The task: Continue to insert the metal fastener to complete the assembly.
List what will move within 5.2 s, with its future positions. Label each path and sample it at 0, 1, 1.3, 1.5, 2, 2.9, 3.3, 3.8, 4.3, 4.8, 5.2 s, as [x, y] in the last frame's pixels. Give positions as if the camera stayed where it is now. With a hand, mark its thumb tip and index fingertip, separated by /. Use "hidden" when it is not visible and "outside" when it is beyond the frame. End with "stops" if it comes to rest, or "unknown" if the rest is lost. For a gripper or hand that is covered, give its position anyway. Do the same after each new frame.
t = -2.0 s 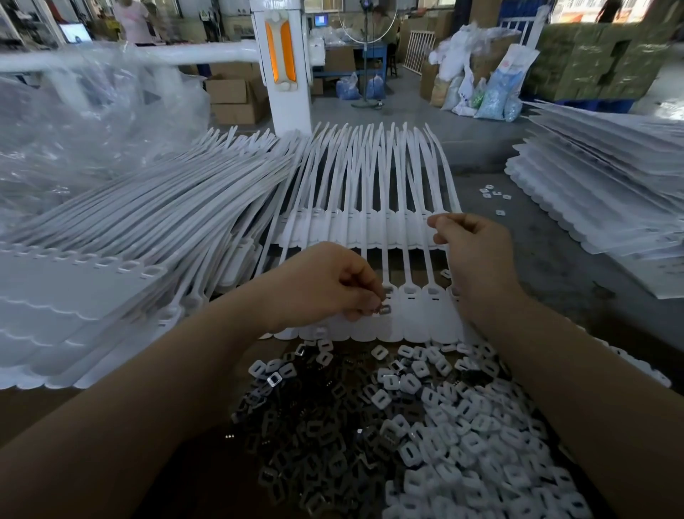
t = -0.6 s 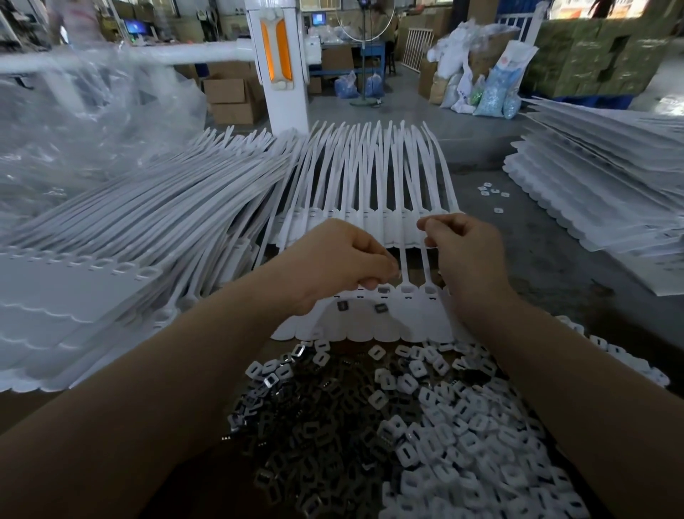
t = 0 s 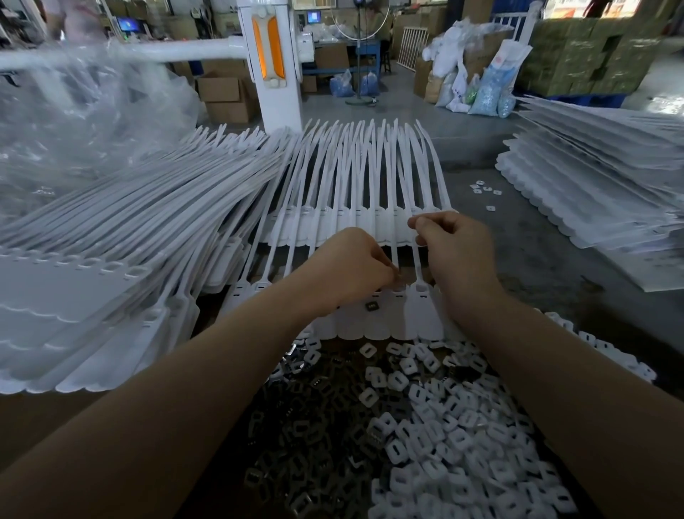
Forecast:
small metal fastener clip: [372, 306] [372, 306] [372, 306] [374, 308] [369, 276] [374, 248] [406, 265] [422, 281] stops
left hand: [405, 276]/[397, 280] [396, 274]/[401, 280] [369, 286]/[372, 280] [384, 311]/[381, 302] [375, 272]/[370, 281] [367, 250]/[372, 254] [404, 265]/[408, 265] [421, 272]/[428, 273] [426, 275]/[434, 276] [352, 270]/[354, 267] [345, 308]/[343, 302]
right hand: [421, 218]/[408, 218] [424, 219]/[409, 220] [428, 217]/[413, 217] [431, 216]/[415, 215] [417, 219]/[405, 216] [375, 239]/[374, 248] [413, 216]/[408, 222] [425, 210]/[421, 213] [424, 206]/[421, 209] [429, 209]/[423, 209] [430, 207]/[421, 207]

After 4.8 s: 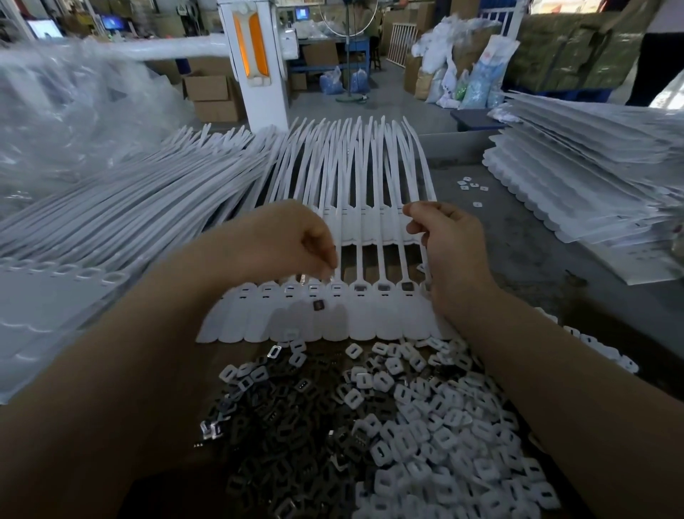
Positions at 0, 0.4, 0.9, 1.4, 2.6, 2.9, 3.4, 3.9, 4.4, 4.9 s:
small metal fastener clip: [317, 305] [319, 307] [348, 281] [364, 236] [430, 281] stops
left hand: [336, 272]/[337, 269] [330, 310]/[328, 304] [351, 284]/[351, 278] [363, 246]/[365, 240] [433, 276]/[421, 277] [444, 277]/[424, 281] [437, 274]/[414, 271] [426, 267]/[429, 270] [417, 283]/[438, 273] [384, 270]/[390, 268]
right hand: [412, 208]/[406, 209] [414, 207]/[405, 207] [400, 209]/[393, 211] [367, 233]/[360, 241] [455, 197]/[439, 199] [455, 196]/[440, 196] [449, 195]/[434, 196] stops

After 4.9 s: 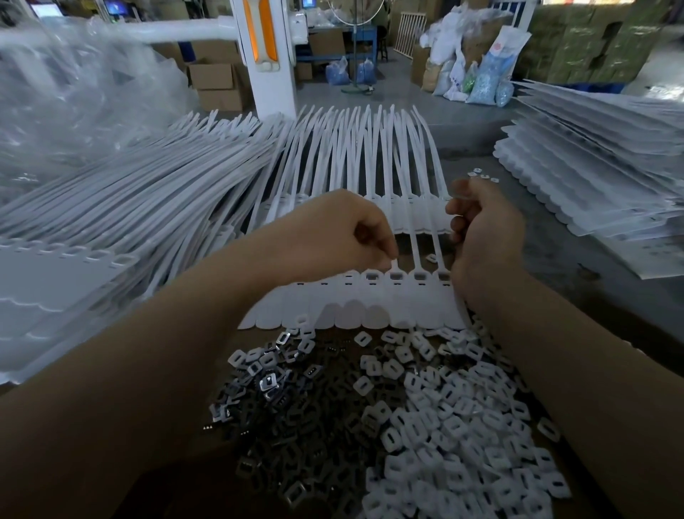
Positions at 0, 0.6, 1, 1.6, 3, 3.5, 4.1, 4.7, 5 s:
small white plastic cap: [362, 338] [370, 339] [357, 246] [363, 241] hidden hidden hidden hidden hidden
small white plastic cap: hidden hidden hidden hidden hidden [430, 338] [400, 289] [397, 271] [396, 273]
left hand: [394, 261]/[400, 260] [382, 336]/[378, 333] [352, 242]/[353, 251] [369, 240]/[364, 253] [373, 274]/[377, 280] [431, 336]/[443, 333] [392, 292]/[401, 292] [396, 260]/[410, 259] [396, 260]/[408, 264]
right hand: [460, 186]/[445, 184] [460, 186]/[445, 186] [369, 226]/[367, 231] [366, 241]/[364, 249] [382, 219]/[373, 221] [403, 200]/[393, 204] [400, 201]/[391, 204] stops

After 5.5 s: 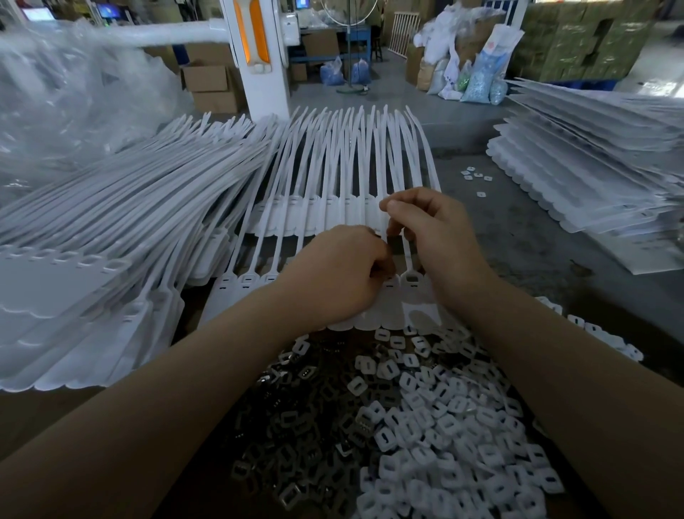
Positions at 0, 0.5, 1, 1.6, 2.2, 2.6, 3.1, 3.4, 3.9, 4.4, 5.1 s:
small white plastic cap: hidden hidden hidden [431, 346] [371, 269] [375, 271] [386, 273] [409, 269] [413, 274] stops
left hand: [384, 263]/[397, 268] [382, 281]/[397, 276] [380, 282]/[392, 280] [435, 343]/[439, 333] [377, 266]/[376, 263] [377, 279]/[379, 263] [388, 272]/[393, 273] [403, 259]/[412, 263] [410, 268]/[403, 267] [416, 265]/[422, 262] [410, 260]/[406, 271]
right hand: [389, 202]/[382, 205] [390, 202]/[382, 204] [388, 205]/[379, 207] [388, 203]/[379, 206] [390, 201]/[381, 213] [412, 198]/[400, 204] [410, 198]/[398, 204] [412, 197]/[401, 203] stops

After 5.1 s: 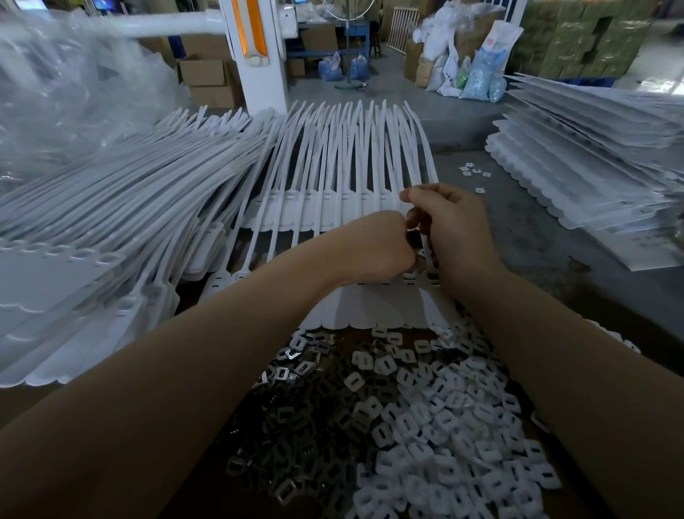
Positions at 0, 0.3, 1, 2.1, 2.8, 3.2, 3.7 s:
small white plastic cap: hidden hidden hidden [435, 333] [410, 277] [428, 273] [429, 277]
left hand: [405, 258]/[401, 269] [403, 251]/[401, 261] [413, 261]/[389, 263] [436, 324]/[440, 321] [408, 272]/[403, 274] [424, 267]/[418, 272] [422, 267]/[414, 271]

